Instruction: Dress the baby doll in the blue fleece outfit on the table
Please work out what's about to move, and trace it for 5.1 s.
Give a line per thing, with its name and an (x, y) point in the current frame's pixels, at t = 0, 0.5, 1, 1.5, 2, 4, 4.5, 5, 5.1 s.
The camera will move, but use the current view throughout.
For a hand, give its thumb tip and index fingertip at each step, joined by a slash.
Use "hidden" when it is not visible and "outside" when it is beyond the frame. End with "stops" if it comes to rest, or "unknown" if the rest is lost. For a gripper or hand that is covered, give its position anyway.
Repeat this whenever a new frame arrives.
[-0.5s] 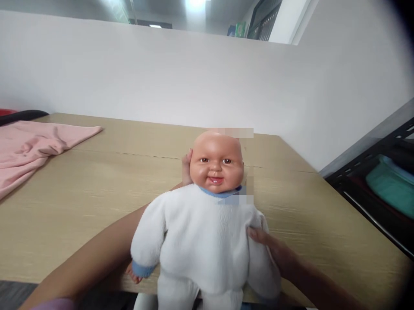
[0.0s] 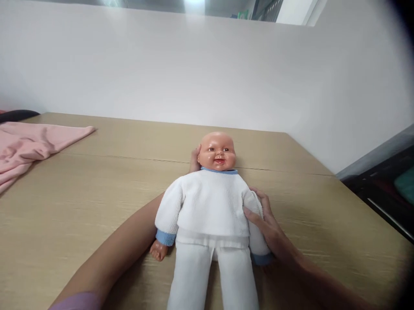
baby doll in white clothes: (212, 222) (209, 189) (208, 179) stops
right hand: (244, 204)/(248, 188) (241, 210)/(248, 189) (240, 210)/(246, 188) (239, 214)/(246, 189) (239, 214)/(245, 187) outside outside unknown

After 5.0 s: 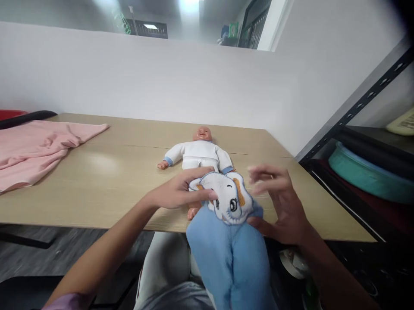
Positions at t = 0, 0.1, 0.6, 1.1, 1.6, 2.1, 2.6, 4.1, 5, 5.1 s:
blue fleece outfit: (228, 232) (215, 216) (216, 169) (208, 162) (209, 165) (210, 162) (208, 193) (206, 203) (198, 178) (196, 181)
left hand: (220, 197)/(221, 191) (223, 186)/(221, 185) (207, 157)/(205, 156) unknown
right hand: (244, 217)/(254, 192) (235, 207)/(230, 158) (225, 156)/(220, 145) (215, 158)/(206, 152) (215, 161)/(204, 160) (217, 171)/(205, 168) (209, 188)/(204, 183) (204, 199)/(201, 193) (203, 185)/(201, 174) (206, 179)/(203, 169)

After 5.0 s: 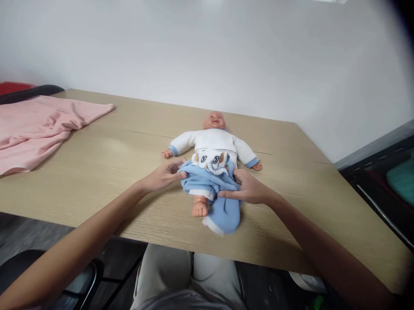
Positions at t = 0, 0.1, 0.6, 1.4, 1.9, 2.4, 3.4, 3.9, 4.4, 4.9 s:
blue fleece outfit: (212, 185) (209, 188) (217, 189) (235, 192) (237, 193) (235, 180) (232, 206) (229, 201) (227, 189) (220, 191)
left hand: (193, 172)/(190, 175) (189, 162)/(187, 168) (219, 172)/(221, 152) (234, 192)/(233, 191) (222, 198)/(231, 195) (234, 183)/(231, 183) (232, 206)/(233, 188) (233, 203)/(234, 185) (230, 197)/(231, 188) (210, 188)/(206, 175)
right hand: (217, 195)/(215, 177) (224, 190)/(218, 172) (236, 179)/(227, 170) (249, 175)/(239, 180) (257, 200)/(244, 195) (253, 197)/(238, 176) (251, 218)/(249, 214) (246, 210)/(243, 202) (247, 200)/(247, 190) (247, 183)/(247, 183)

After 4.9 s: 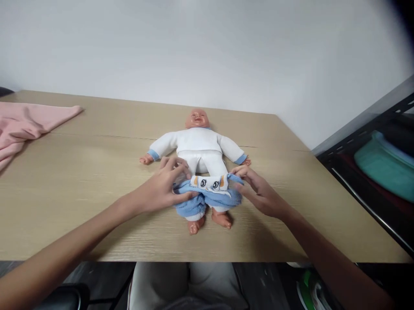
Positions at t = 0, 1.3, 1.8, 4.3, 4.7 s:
baby doll in white clothes: (199, 150) (201, 150) (203, 154) (206, 160) (208, 161)
blue fleece outfit: (208, 195) (203, 170) (205, 174) (207, 179) (210, 180)
left hand: (196, 193)/(192, 178) (183, 155)/(184, 154) (191, 152)/(186, 155) (182, 151)/(183, 154) (188, 152)/(184, 158)
right hand: (234, 183)/(234, 182) (225, 157)/(222, 155) (219, 157)/(222, 159) unknown

